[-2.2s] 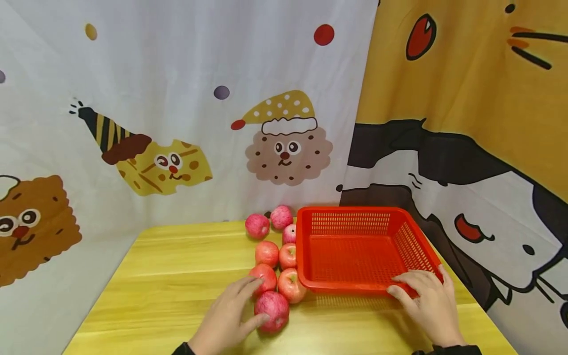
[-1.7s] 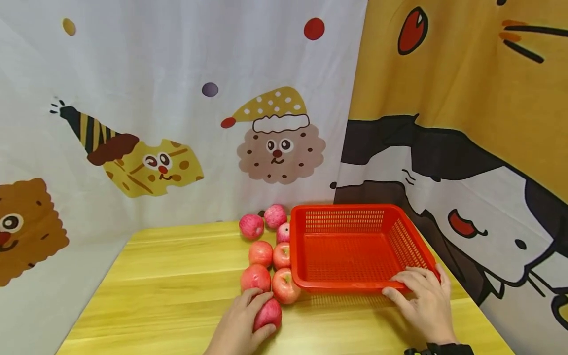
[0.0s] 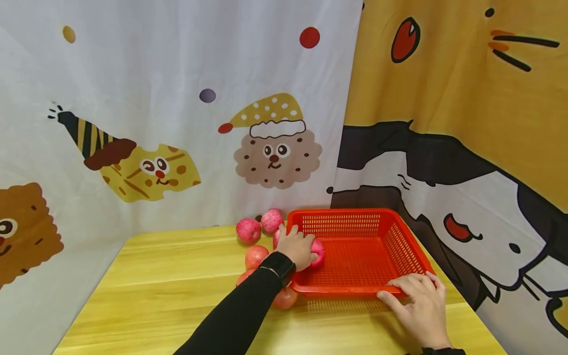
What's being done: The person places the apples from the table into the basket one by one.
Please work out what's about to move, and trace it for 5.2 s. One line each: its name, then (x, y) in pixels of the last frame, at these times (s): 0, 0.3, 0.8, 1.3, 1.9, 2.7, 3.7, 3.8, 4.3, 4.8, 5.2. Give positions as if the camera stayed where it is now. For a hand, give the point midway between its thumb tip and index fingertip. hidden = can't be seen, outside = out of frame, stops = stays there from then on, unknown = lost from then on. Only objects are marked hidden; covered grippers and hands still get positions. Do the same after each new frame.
dark pink apple: (313, 253) (314, 252) (313, 248) (314, 248) (327, 274) stops
orange-red apple: (246, 278) (246, 278) (246, 278) (246, 278) (246, 278) (245, 289) (309, 238) (311, 238) (316, 249) stops
left hand: (318, 246) (316, 239) (313, 233) (315, 238) (294, 249) (255, 291) (319, 242) (322, 242) (321, 252) stops

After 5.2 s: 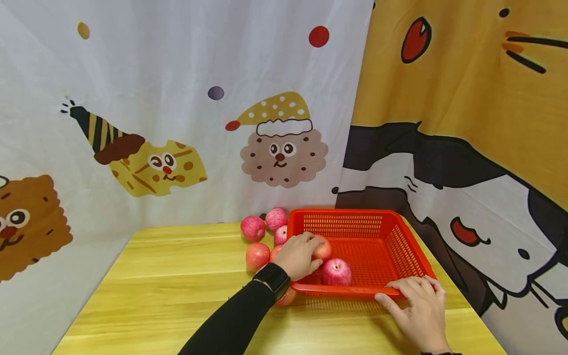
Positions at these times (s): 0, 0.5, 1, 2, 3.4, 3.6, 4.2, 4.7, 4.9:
red-yellow apple: (285, 297) (285, 297) (285, 297) (285, 297) (281, 311) (281, 315) (271, 284) (308, 251) (311, 261)
left hand: (326, 252) (324, 252) (323, 252) (291, 253) (295, 310) (293, 315) (282, 280) (316, 249) (318, 255)

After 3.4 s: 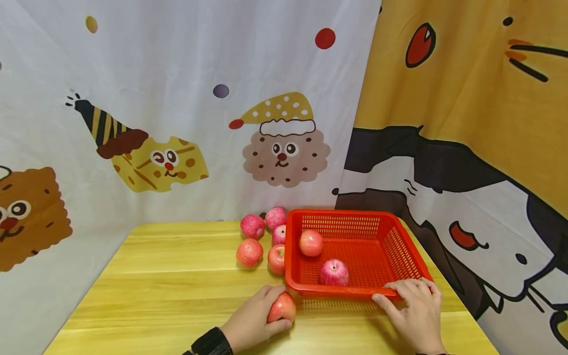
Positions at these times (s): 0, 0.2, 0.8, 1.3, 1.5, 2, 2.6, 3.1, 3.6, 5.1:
red-yellow apple: (280, 310) (280, 313) (271, 282) (308, 251) (311, 261) (316, 268) stops
left hand: (293, 309) (292, 314) (282, 279) (316, 248) (318, 255) (318, 260) (317, 259) (316, 259) (314, 255) (275, 248)

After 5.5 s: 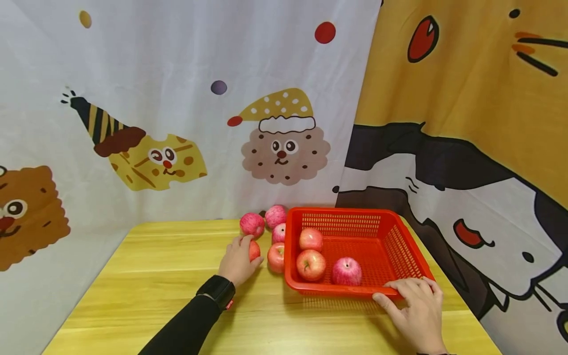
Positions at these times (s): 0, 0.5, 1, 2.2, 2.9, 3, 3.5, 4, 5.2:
orange-red apple: (249, 251) (249, 240) (311, 254) (327, 271) (339, 274) stops
left hand: (258, 248) (258, 236) (320, 253) (321, 265) (319, 266) (319, 264) (306, 242) (286, 240) (287, 265)

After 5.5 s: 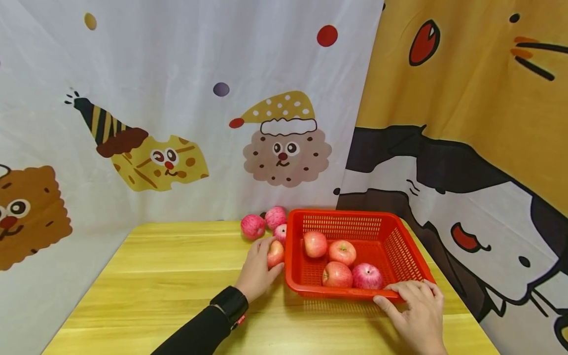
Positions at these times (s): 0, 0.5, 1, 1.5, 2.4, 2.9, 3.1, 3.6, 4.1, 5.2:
red-yellow apple: (274, 254) (297, 249) (318, 272) (316, 267) (328, 267) stops
dark pink apple: (253, 227) (253, 227) (253, 227) (253, 227) (253, 227) (253, 227) (257, 227) (254, 237) (295, 245) (319, 283)
left hand: (281, 252) (306, 247) (319, 270) (318, 271) (302, 252) (263, 226) (263, 225) (261, 236) (305, 239) (286, 232)

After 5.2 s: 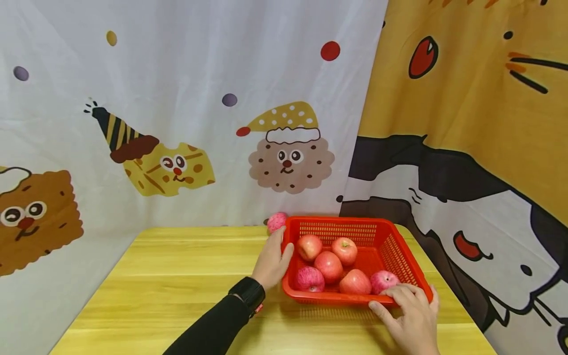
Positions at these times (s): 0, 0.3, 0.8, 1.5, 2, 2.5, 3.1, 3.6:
pale pink apple: hidden hidden hidden (288, 233) (307, 255) (308, 258) stops
left hand: (290, 238) (285, 234) (288, 251) (295, 233) (310, 257) (311, 266) (310, 262) (285, 225)

